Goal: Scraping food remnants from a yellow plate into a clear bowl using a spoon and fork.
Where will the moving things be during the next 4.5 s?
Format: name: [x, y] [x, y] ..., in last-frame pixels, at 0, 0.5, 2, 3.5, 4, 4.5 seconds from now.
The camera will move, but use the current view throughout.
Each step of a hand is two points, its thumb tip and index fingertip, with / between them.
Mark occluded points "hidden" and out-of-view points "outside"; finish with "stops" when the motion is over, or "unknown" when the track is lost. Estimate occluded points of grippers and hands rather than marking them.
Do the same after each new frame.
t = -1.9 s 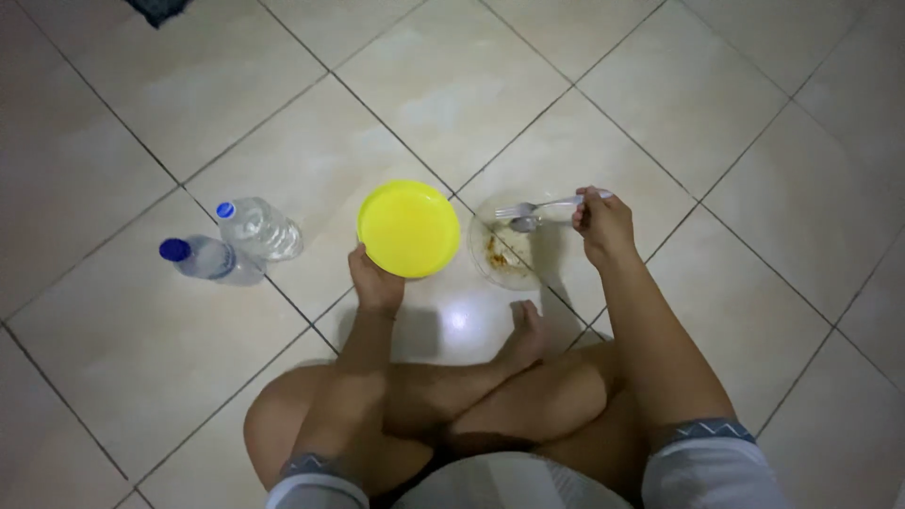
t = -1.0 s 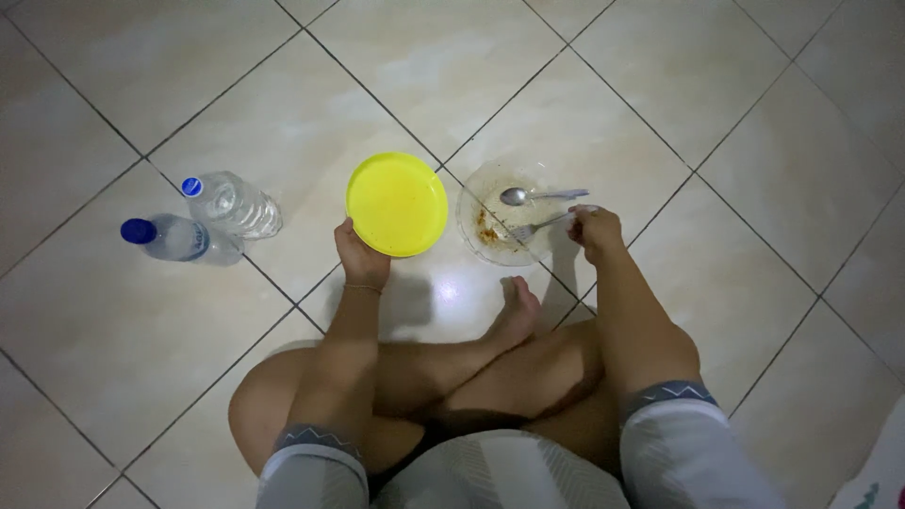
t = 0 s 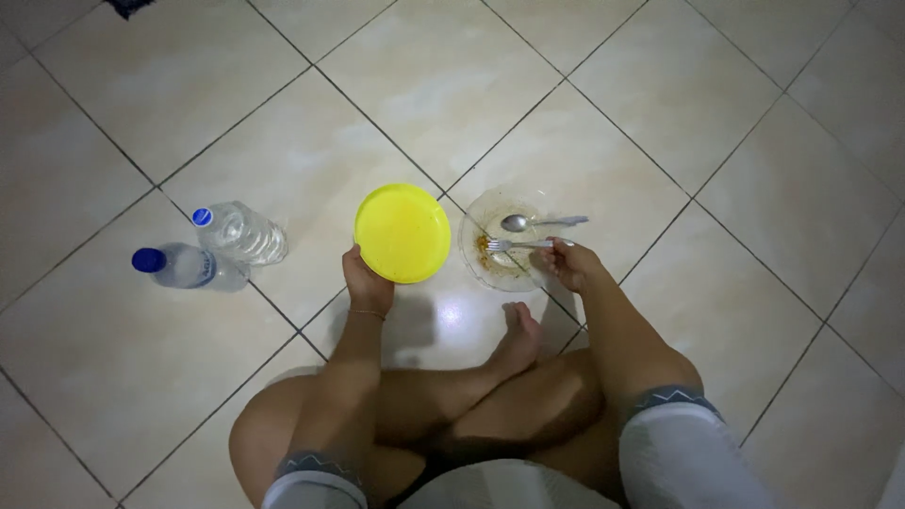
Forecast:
yellow plastic plate: [402, 233] [401, 231] [402, 233] [410, 241] [441, 252] [442, 253]
metal fork: [529, 245] [525, 241] [523, 240] [530, 232] [514, 221] [509, 223]
left hand: [356, 243]/[377, 223] [355, 242]/[376, 221] [356, 242]/[377, 222] [364, 242]/[388, 228] [391, 245]/[415, 233] [393, 245]/[418, 235]
right hand: [557, 235]/[546, 236] [554, 233]/[543, 233] [559, 231]/[549, 232] [568, 224]/[560, 227] [550, 212]/[541, 215] [546, 213]/[535, 214]

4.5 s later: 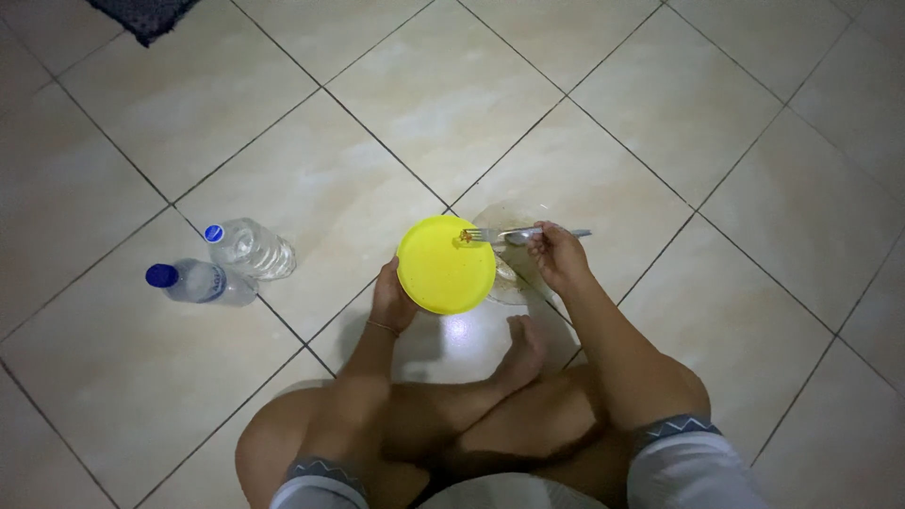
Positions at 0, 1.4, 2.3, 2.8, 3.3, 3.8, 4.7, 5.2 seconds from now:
yellow plastic plate: [445, 264] [509, 457] [403, 247] stops
metal fork: [512, 233] [731, 426] [548, 226] [507, 232] [517, 232] [520, 239] [539, 227] [540, 246]
left hand: [397, 257]/[421, 247] [394, 368]/[465, 367] [355, 257]/[377, 243] stops
right hand: [548, 223]/[537, 224] [721, 294]/[706, 345] [582, 210]/[572, 213] [530, 219]/[522, 221] [542, 214]/[535, 221] [540, 216]/[535, 223] [563, 217]/[555, 219] [566, 233]/[558, 235]

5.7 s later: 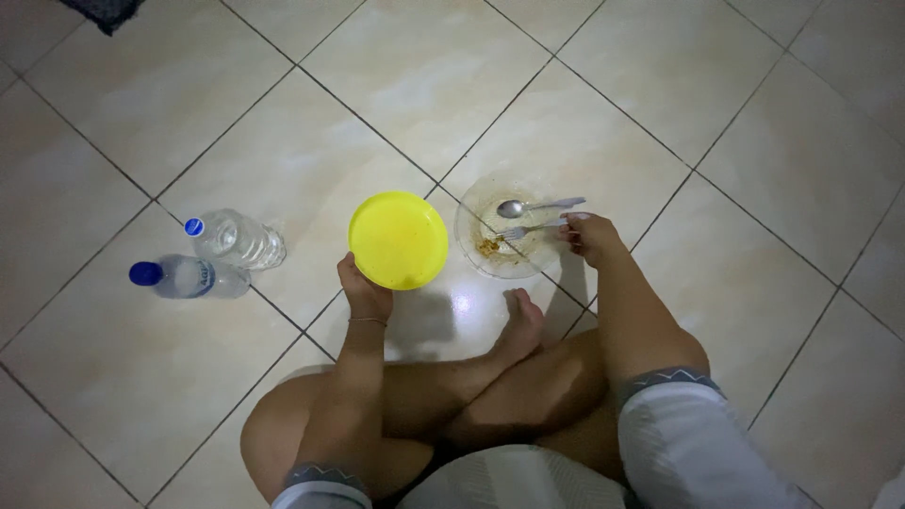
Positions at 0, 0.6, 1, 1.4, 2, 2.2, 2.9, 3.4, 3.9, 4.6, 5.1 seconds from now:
yellow plastic plate: [397, 240] [399, 242] [400, 241] [399, 241] [398, 241] [400, 240] [398, 242] [401, 242] [403, 241] [401, 246] [424, 250]
metal fork: [543, 228] [549, 228] [533, 229] [521, 233] [541, 226] [538, 232] [530, 223] [527, 222] [522, 226] [523, 224] [505, 218]
left hand: [349, 252]/[372, 233] [354, 252]/[373, 238] [352, 251]/[375, 233] [351, 251]/[374, 233] [351, 251]/[373, 233] [351, 252]/[374, 235] [350, 251]/[374, 234] [353, 250]/[375, 235] [356, 249]/[378, 235] [355, 253]/[378, 239] [371, 250]/[396, 236]
right hand: [570, 216]/[563, 217] [575, 215]/[569, 216] [555, 217]/[547, 219] [549, 220]/[541, 223] [568, 211]/[560, 214] [559, 216]/[554, 221] [556, 211]/[546, 214] [553, 212]/[545, 211] [546, 215]/[533, 220] [551, 212]/[540, 218] [542, 197]/[531, 201]

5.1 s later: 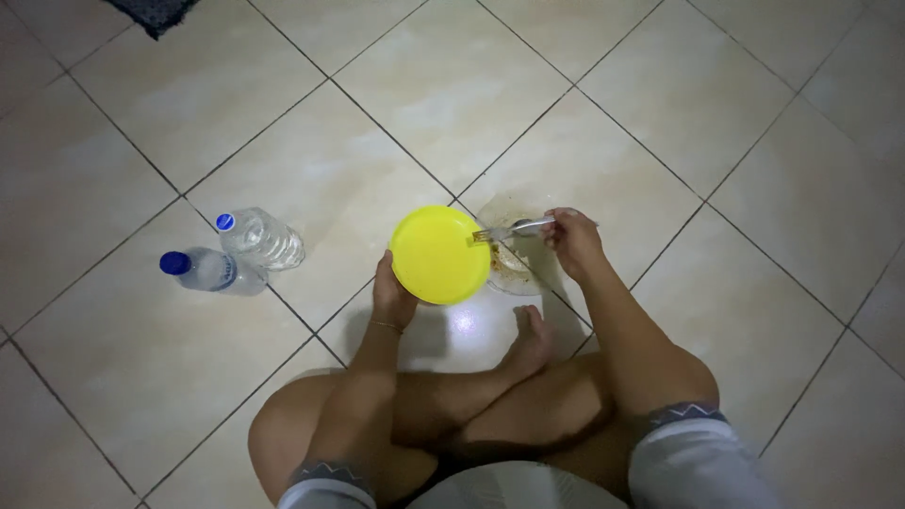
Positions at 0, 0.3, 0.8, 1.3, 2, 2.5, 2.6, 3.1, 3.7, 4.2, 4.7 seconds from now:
yellow plastic plate: [440, 254] [467, 277] [498, 420] [448, 271] [403, 238] stops
metal fork: [520, 229] [528, 224] [758, 416] [628, 259] [519, 225] [529, 225] [523, 224] [523, 225] [525, 232] [526, 231] [540, 228]
left hand: [388, 250]/[413, 239] [400, 253]/[439, 251] [400, 345]/[466, 350] [370, 263]/[409, 252] [355, 247]/[376, 233] stops
right hand: [558, 211]/[548, 214] [582, 196]/[572, 201] [782, 271]/[746, 322] [727, 171]/[698, 203] [547, 206]/[539, 213] [551, 205]/[543, 213] [551, 202]/[543, 211] [545, 204]/[539, 212] [539, 207]/[535, 217] [541, 209]/[537, 217] [572, 219]/[563, 219]

